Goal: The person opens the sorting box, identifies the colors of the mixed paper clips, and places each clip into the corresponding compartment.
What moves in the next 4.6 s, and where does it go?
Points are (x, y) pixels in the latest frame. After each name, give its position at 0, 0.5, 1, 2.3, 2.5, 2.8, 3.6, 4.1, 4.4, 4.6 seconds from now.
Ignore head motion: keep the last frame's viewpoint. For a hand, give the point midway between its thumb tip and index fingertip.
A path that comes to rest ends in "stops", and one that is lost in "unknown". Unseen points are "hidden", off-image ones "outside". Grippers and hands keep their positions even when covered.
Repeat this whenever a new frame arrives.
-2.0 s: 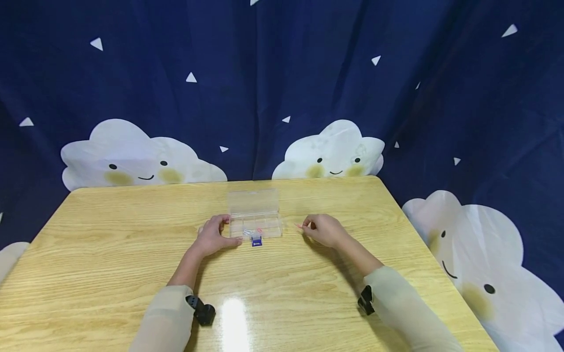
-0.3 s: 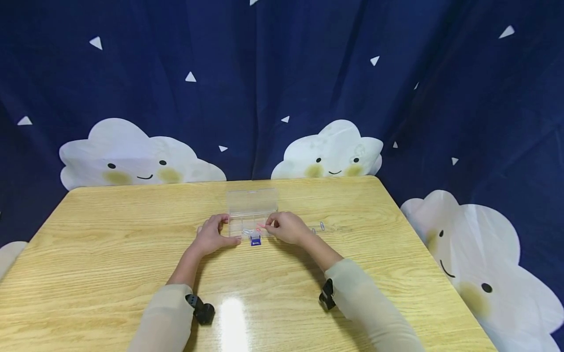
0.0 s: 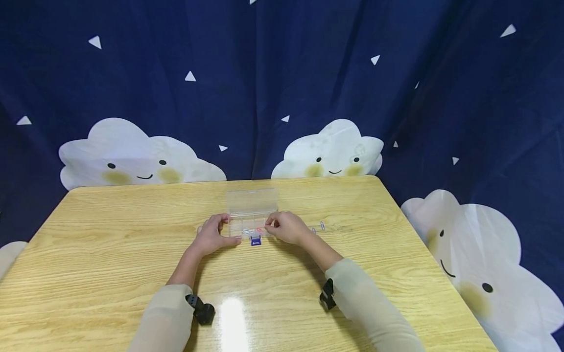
blue paper clip: (323, 226) (323, 226) hidden (320, 225) (320, 224) (319, 224) (296, 224) (280, 223) (275, 226) (273, 227)
right hand: (269, 228) (280, 225) (302, 224) (325, 228) (327, 228) (325, 226) (301, 225) (286, 225) (281, 228) (279, 229)

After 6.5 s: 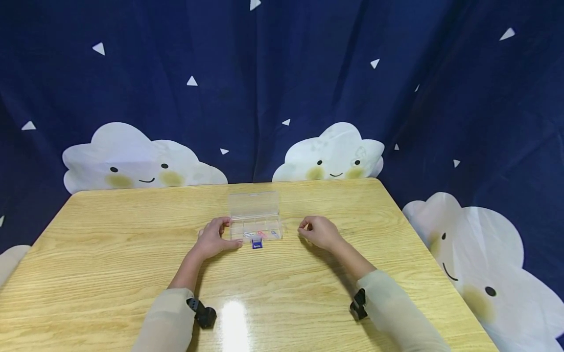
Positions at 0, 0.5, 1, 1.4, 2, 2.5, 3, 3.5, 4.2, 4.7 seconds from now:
blue paper clip: hidden hidden (315, 233) (314, 233) (316, 235) (316, 235) (313, 236) (306, 230) (286, 227) (276, 228)
right hand: (301, 231) (310, 232) (317, 235) (317, 238) (320, 238) (321, 239) (318, 239) (311, 232) (291, 228) (282, 228)

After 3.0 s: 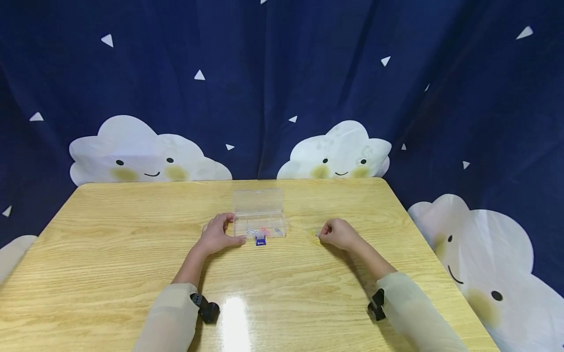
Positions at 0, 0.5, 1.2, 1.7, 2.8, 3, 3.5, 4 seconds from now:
blue paper clip: (317, 235) (310, 229) (290, 225) (280, 226) hidden hidden hidden hidden
right hand: (323, 237) (315, 231) (296, 226) (286, 226) (314, 225) (318, 230) stops

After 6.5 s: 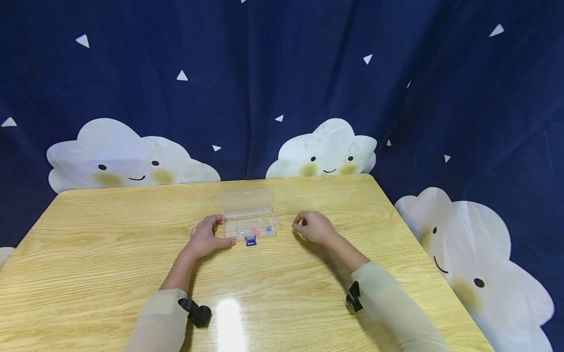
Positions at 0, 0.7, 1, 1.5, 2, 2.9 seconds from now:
yellow paper clip: hidden (308, 242) (307, 241) (305, 238) (304, 234) (285, 225)
right hand: (295, 227) (311, 243) (312, 243) (310, 240) (308, 235) (290, 225)

